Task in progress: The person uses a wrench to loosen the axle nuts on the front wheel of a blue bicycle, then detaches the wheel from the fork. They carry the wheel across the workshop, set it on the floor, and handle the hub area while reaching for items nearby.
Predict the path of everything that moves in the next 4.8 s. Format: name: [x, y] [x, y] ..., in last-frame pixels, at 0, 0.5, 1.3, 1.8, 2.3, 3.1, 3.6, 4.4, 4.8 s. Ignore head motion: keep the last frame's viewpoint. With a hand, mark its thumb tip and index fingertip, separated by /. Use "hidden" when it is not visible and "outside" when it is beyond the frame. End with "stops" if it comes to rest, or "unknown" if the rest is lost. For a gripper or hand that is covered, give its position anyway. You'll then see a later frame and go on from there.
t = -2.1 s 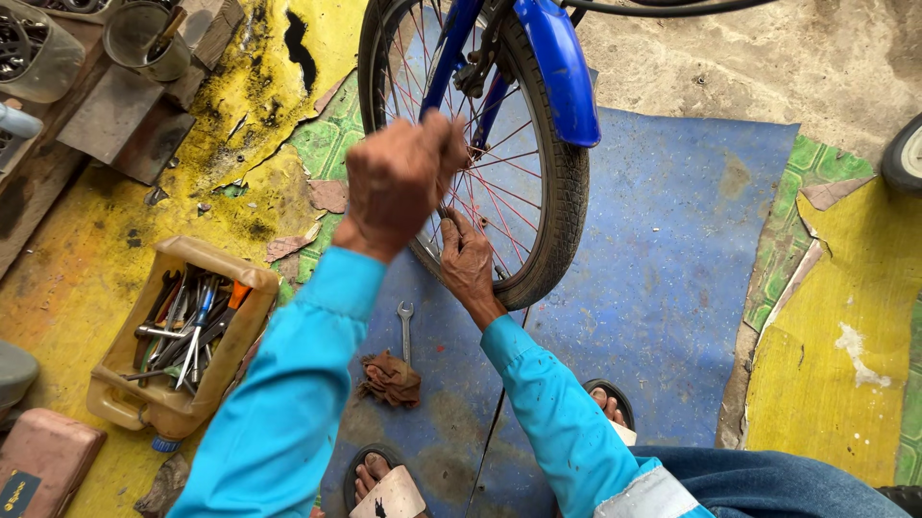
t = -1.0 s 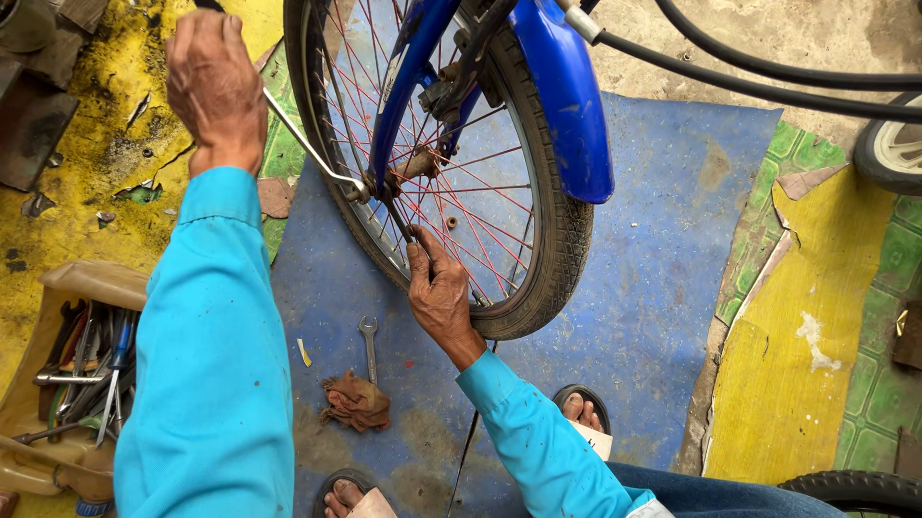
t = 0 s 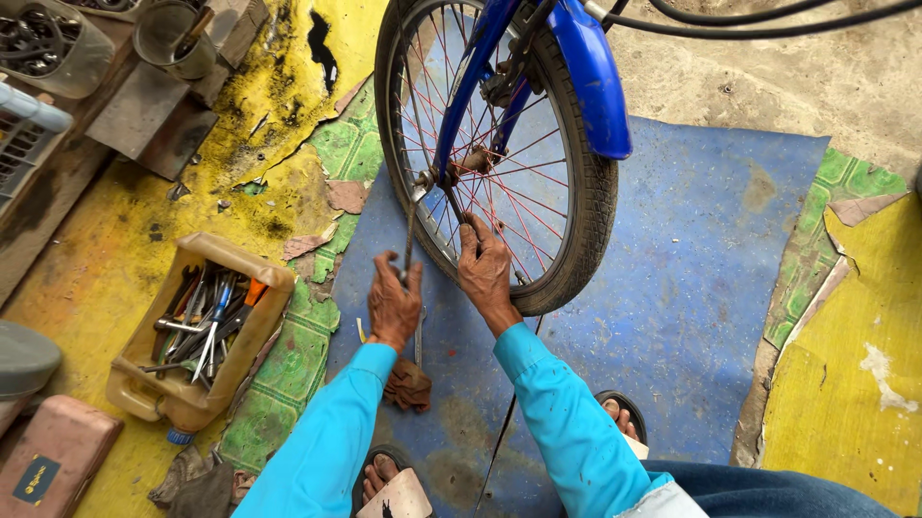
long silver offset ring wrench: [411, 230] [445, 242] [441, 125] [386, 91] [369, 135] [403, 217] [422, 239] [463, 226] [434, 114]
left hand: [419, 262]/[394, 253] [470, 294]/[446, 279] [473, 93]/[464, 100] [377, 14]/outside [354, 93]/[345, 85] [401, 232]/[386, 227] [439, 293]/[416, 272] [505, 237]/[487, 224] [466, 83]/[444, 98]
right hand: [464, 225]/[468, 215] [467, 221]/[468, 212] [468, 221]/[471, 209] [467, 226]/[471, 214] [464, 230]/[468, 217] [467, 223]/[472, 210] [465, 222]/[468, 212] [451, 241]/[466, 214] [465, 226]/[469, 215]

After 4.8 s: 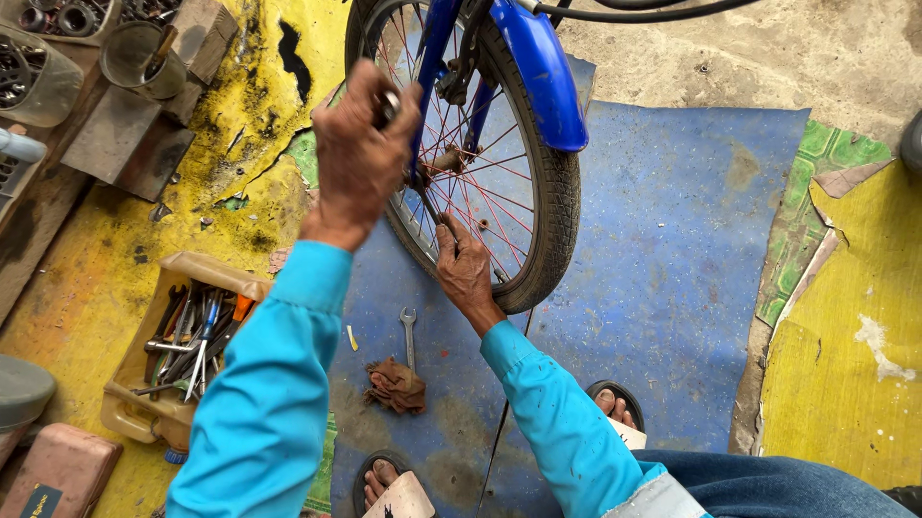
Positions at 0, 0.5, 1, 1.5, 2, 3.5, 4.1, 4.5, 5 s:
long silver offset ring wrench: [386, 118] [348, 101] [335, 121] [339, 127] [340, 130] [358, 207] [388, 242] [403, 251] [418, 229]
left hand: [414, 85]/[395, 101] [321, 15]/[311, 41] [300, 46]/[290, 61] [336, 125]/[331, 79] [383, 178]/[353, 119] [388, 195]/[370, 214] [392, 197]/[396, 233] [395, 194]/[408, 246] [391, 188]/[420, 213]

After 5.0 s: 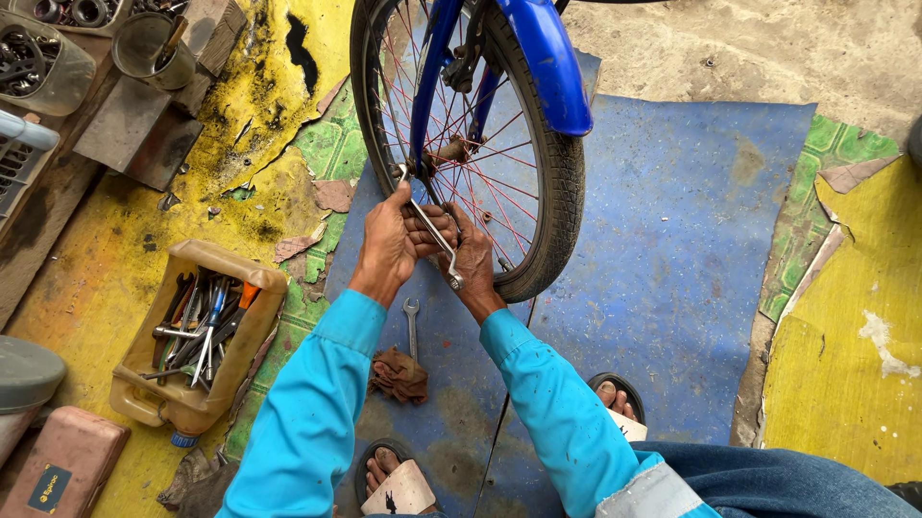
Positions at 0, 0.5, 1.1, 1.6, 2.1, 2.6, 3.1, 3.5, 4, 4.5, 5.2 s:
long silver offset ring wrench: [429, 226] [427, 225] [427, 222] [407, 148] [370, 88] [351, 88] [341, 108] [348, 136] [360, 166] [371, 196] [401, 224]
left hand: [403, 184]/[432, 210] [430, 228]/[412, 210] [482, 236]/[444, 233] [458, 141]/[414, 157] [408, 83]/[356, 111] [375, 72]/[294, 35] [365, 94]/[332, 53] [358, 118]/[332, 91] [358, 145]/[346, 141] [368, 194]/[368, 198] [413, 231]/[397, 227]
right hand: [439, 232]/[451, 198] [443, 220]/[447, 205] [424, 233]/[434, 221] [438, 219]/[444, 207] [437, 222]/[444, 209] [436, 220]/[441, 205] [434, 219]/[441, 206] [438, 220]/[445, 207] [437, 219]/[445, 206] stops

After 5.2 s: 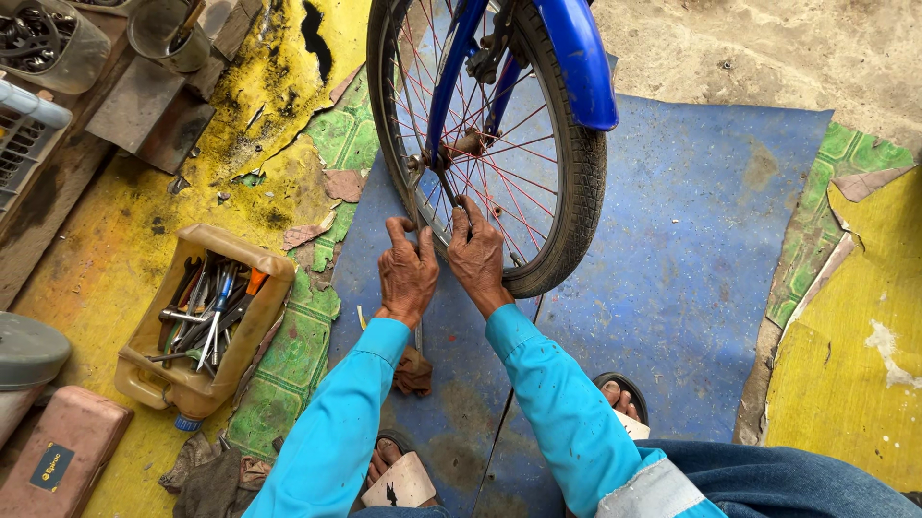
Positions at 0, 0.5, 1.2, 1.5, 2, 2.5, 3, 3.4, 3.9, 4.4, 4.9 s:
long silver offset ring wrench: [416, 223] [442, 221] [437, 138] [398, 74] [366, 91] [356, 121] [371, 182] [389, 205] [413, 229] [438, 227] [435, 144]
left hand: [428, 230]/[412, 226] [452, 210]/[431, 206] [477, 137]/[454, 125] [435, 60]/[415, 71] [357, 23]/outside [345, 87]/[325, 68] [363, 176]/[354, 172] [385, 215]/[379, 233] [433, 290]/[412, 266] [477, 299]/[470, 269] [473, 137]/[456, 110]

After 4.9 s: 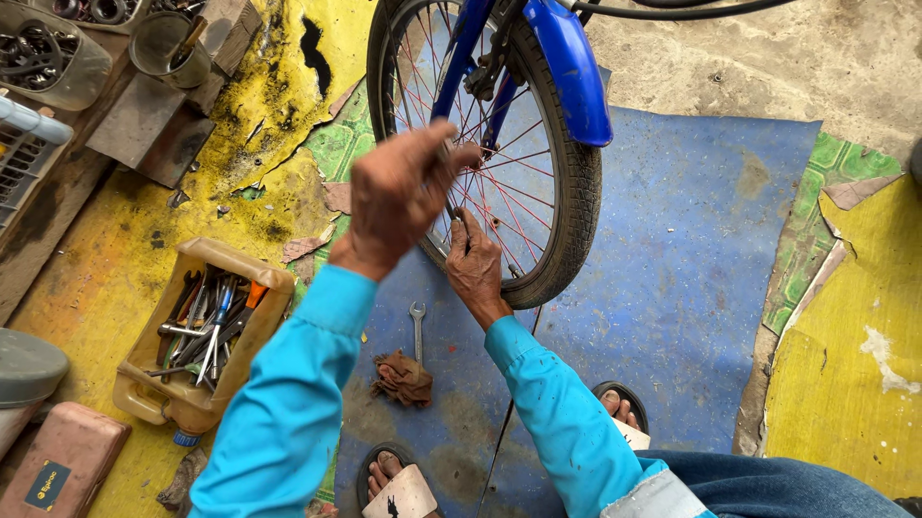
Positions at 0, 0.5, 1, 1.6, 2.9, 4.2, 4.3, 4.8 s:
long silver offset ring wrench: [436, 161] [378, 111] [358, 117] [364, 164] [425, 240] [378, 104] [375, 104] [356, 120]
left hand: [474, 154]/[457, 128] [379, 15]/[377, 22] [334, 74]/[330, 51] [355, 142]/[345, 124] [450, 299]/[448, 282] [399, 69]/[359, 19] [383, 78]/[351, 17] [367, 98]/[341, 54]

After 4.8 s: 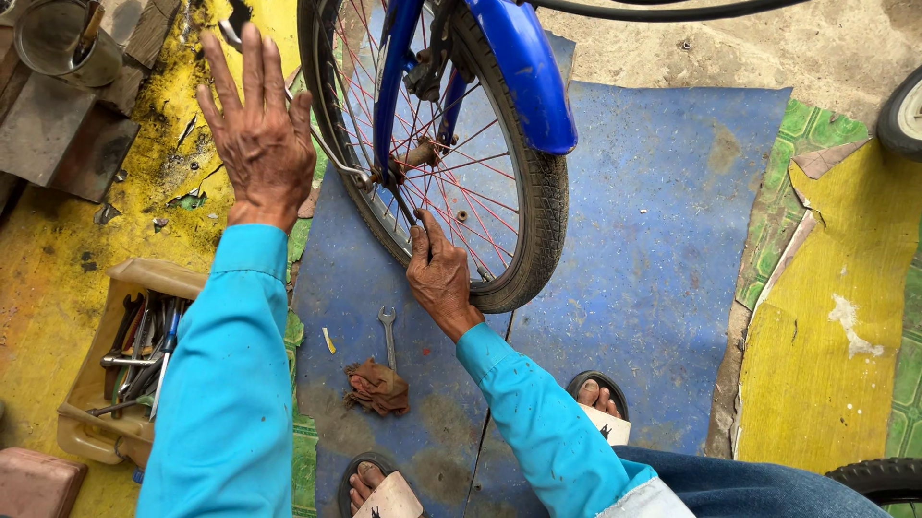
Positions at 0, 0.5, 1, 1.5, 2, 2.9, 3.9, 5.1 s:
long silver offset ring wrench: [298, 115] [323, 179] [353, 226] [387, 242] [387, 180] [292, 93] [344, 216] [381, 191]
left hand: [306, 90]/[271, 40] [318, 164]/[311, 162] [349, 229]/[349, 240] [393, 251]/[383, 250] [398, 217]/[378, 193] [327, 150]/[327, 117] [354, 228]/[340, 221] [380, 197]/[382, 192]

